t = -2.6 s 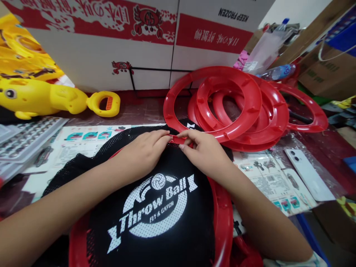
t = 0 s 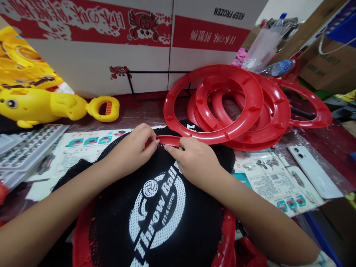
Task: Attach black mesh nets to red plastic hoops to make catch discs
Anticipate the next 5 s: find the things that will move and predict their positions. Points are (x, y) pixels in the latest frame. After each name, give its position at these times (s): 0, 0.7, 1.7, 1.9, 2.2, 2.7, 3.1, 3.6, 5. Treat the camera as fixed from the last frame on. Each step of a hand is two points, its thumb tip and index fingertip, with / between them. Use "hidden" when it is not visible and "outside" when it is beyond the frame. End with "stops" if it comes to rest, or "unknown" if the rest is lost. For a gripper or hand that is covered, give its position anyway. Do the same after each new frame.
left hand: (156, 138)/(154, 143) (157, 141)/(152, 145) (151, 148)/(142, 150) (151, 148)/(143, 149) (150, 146)/(144, 148) (148, 147)/(147, 148) (152, 143)/(153, 144) (152, 153)/(153, 153) (157, 138)/(154, 143)
right hand: (177, 151)/(166, 147) (174, 154)/(164, 147) (179, 147)/(172, 148) (179, 145)/(174, 148) (182, 144)/(175, 147) (182, 146)/(180, 152) (184, 146)/(182, 148) (183, 171)/(190, 178) (178, 144)/(171, 145)

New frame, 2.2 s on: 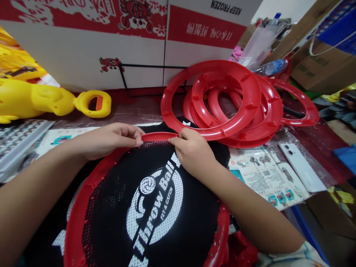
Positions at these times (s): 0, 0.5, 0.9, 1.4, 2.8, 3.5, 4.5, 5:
red hoop with black mesh net: (148, 209) (150, 210) (150, 211) (146, 215) (148, 206) (148, 205) (147, 207) (142, 203)
left hand: (145, 144)/(139, 146) (143, 146)/(142, 147) (147, 141)/(148, 142) (148, 151)/(148, 152) (153, 137)/(150, 142) (152, 138)/(147, 144) (152, 139)/(147, 144) (143, 139)/(145, 140)
right hand: (178, 142)/(172, 145) (178, 144)/(176, 150) (180, 145)/(178, 147) (179, 170)/(186, 176) (174, 142)/(167, 143) (177, 137)/(168, 135) (173, 142)/(172, 147) (186, 157)/(195, 166)

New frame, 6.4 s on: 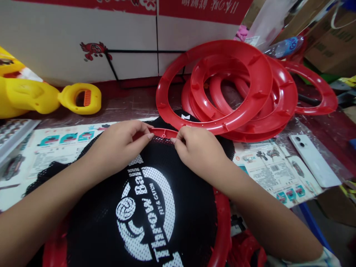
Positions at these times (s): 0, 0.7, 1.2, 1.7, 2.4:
right hand: (178, 137)/(179, 143) (174, 134)/(176, 140) (175, 135)/(177, 142) (178, 144)/(182, 150) (183, 137)/(182, 144)

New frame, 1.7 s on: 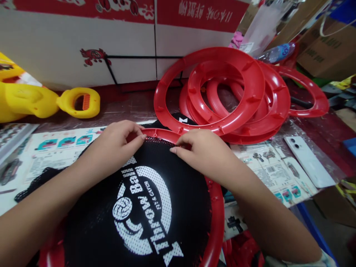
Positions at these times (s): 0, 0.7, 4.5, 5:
right hand: (175, 147)/(179, 152) (180, 139)/(180, 146) unknown

